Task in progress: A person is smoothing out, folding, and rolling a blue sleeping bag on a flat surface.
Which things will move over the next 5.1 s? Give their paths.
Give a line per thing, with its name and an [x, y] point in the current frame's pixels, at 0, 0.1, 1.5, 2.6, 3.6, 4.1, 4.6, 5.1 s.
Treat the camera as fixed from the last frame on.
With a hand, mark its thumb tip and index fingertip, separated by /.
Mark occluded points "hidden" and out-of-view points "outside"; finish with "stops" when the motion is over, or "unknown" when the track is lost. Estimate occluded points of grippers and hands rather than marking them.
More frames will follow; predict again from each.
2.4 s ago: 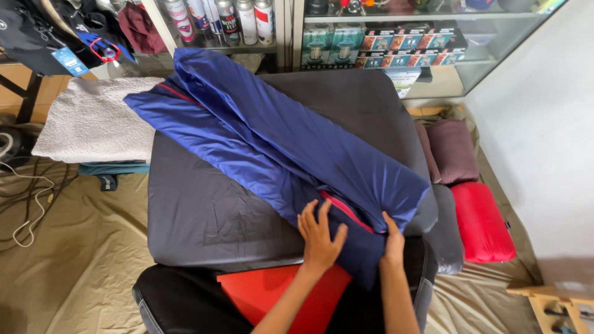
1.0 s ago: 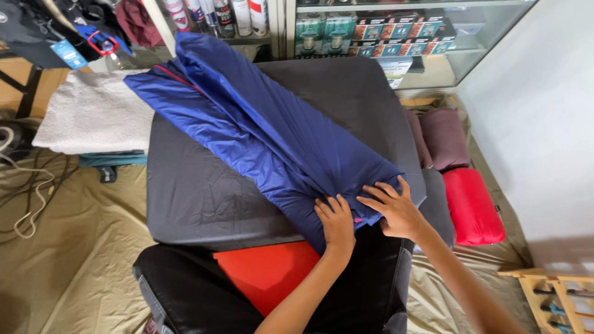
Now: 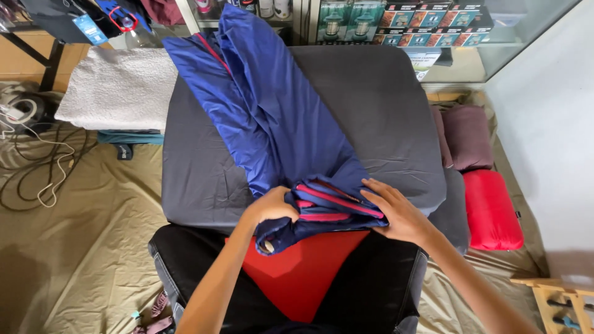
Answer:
blue sleeping bag with red zipper: [278, 135] [276, 132] [279, 117] [290, 123] [289, 118] [294, 125] [298, 130] [301, 133]
left hand: [297, 220]/[298, 206] [296, 215]/[295, 200] [284, 178]/[278, 170] [287, 163]/[284, 169] [287, 155]/[273, 156] [279, 140]/[270, 136] [284, 145]/[287, 144] [292, 146]/[289, 138]
right hand: [374, 226]/[360, 192] [369, 214]/[356, 177] [327, 150]/[340, 165] [326, 193]/[317, 174] [349, 140]/[340, 153] [348, 149]/[348, 164] [310, 112]/[314, 107] [286, 89]/[289, 87]

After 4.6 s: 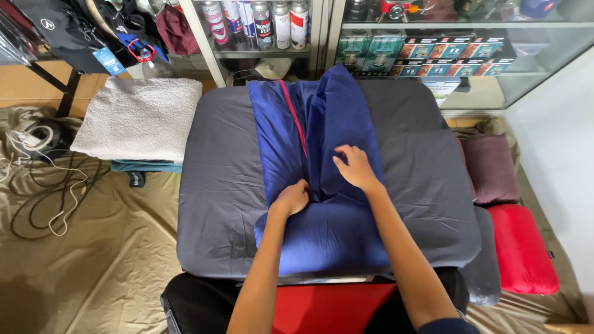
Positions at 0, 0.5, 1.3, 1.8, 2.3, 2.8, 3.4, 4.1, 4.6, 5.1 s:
blue sleeping bag with red zipper: [320, 176] [322, 178] [326, 167] [328, 172] [328, 164] [325, 159] [325, 171] [326, 179] stops
left hand: [305, 192]/[308, 190] [314, 193]/[309, 183] [312, 187]/[309, 179] [312, 185]/[311, 179] [310, 193]/[311, 182] [307, 193]/[310, 181] [310, 187]/[310, 179] [310, 199]/[318, 170] [325, 177]/[321, 183] [319, 188]/[316, 183]
right hand: [333, 159]/[337, 153] [308, 134]/[310, 130] [300, 94]/[305, 96] [307, 109]/[306, 95] [306, 82]/[306, 76] [285, 79]/[294, 80] [333, 74]/[335, 66] [311, 115]/[313, 105] [359, 255]/[340, 198] [366, 266]/[346, 223]

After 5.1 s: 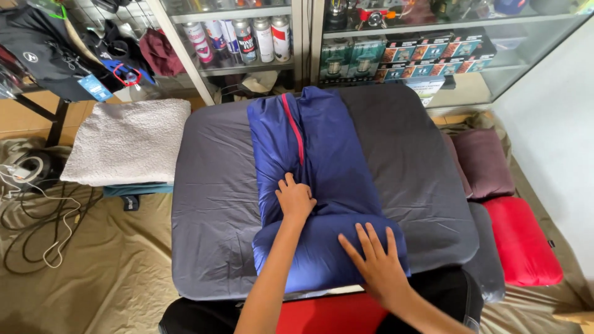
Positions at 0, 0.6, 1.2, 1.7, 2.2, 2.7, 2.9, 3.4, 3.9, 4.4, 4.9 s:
blue sleeping bag with red zipper: [320, 195] [324, 209] [322, 208] [317, 208] [319, 224] [320, 220] [319, 218] [320, 221] stops
left hand: [313, 200]/[310, 196] [311, 222]/[311, 221] [310, 213]/[300, 217] [292, 208]/[294, 209] [294, 218]/[291, 225] [304, 205]/[303, 197] [302, 205]/[307, 197] [310, 202]/[315, 191] [312, 205]/[317, 208] stops
right hand: [366, 278]/[341, 237] [361, 264]/[343, 235] [357, 246]/[336, 223] [356, 287]/[329, 216] [362, 291]/[331, 233] [343, 238]/[331, 207] [336, 180]/[335, 168] [326, 182]/[310, 177] [308, 169]/[302, 156] [304, 156]/[308, 157] [316, 159]/[321, 157]

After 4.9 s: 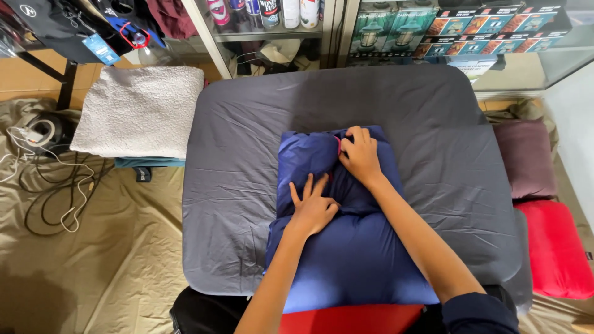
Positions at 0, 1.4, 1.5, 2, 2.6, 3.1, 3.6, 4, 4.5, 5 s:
blue sleeping bag with red zipper: [345, 225] [346, 252] [347, 263] [348, 236] [339, 223] [338, 225] [342, 238] [341, 247] [346, 254] [349, 273]
left hand: [334, 206]/[339, 206] [332, 227]/[326, 233] [332, 235]/[326, 246] [337, 209]/[330, 202] [305, 193]/[308, 186] [301, 185]/[304, 183] [301, 191]/[297, 187] [300, 196]/[290, 204] [308, 224]/[299, 212] [317, 264]/[320, 250]
right hand: [341, 151]/[347, 150] [362, 320]/[357, 266] [378, 325]/[355, 267] [377, 244]/[358, 218] [363, 228]/[345, 201] [360, 207]/[372, 183] [352, 185]/[360, 186] [351, 192]/[358, 194] [372, 226]/[395, 222] [376, 272]/[402, 261]

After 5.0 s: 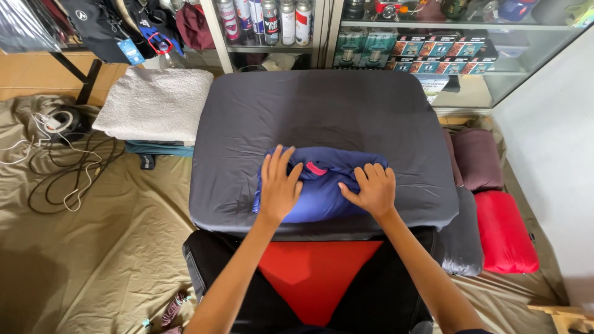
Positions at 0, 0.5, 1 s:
left hand: [298, 177]/[300, 165] [314, 203]/[315, 172] [314, 201]/[309, 164]
right hand: [341, 184]/[360, 179] [336, 183]/[350, 177] [327, 208]/[328, 166]

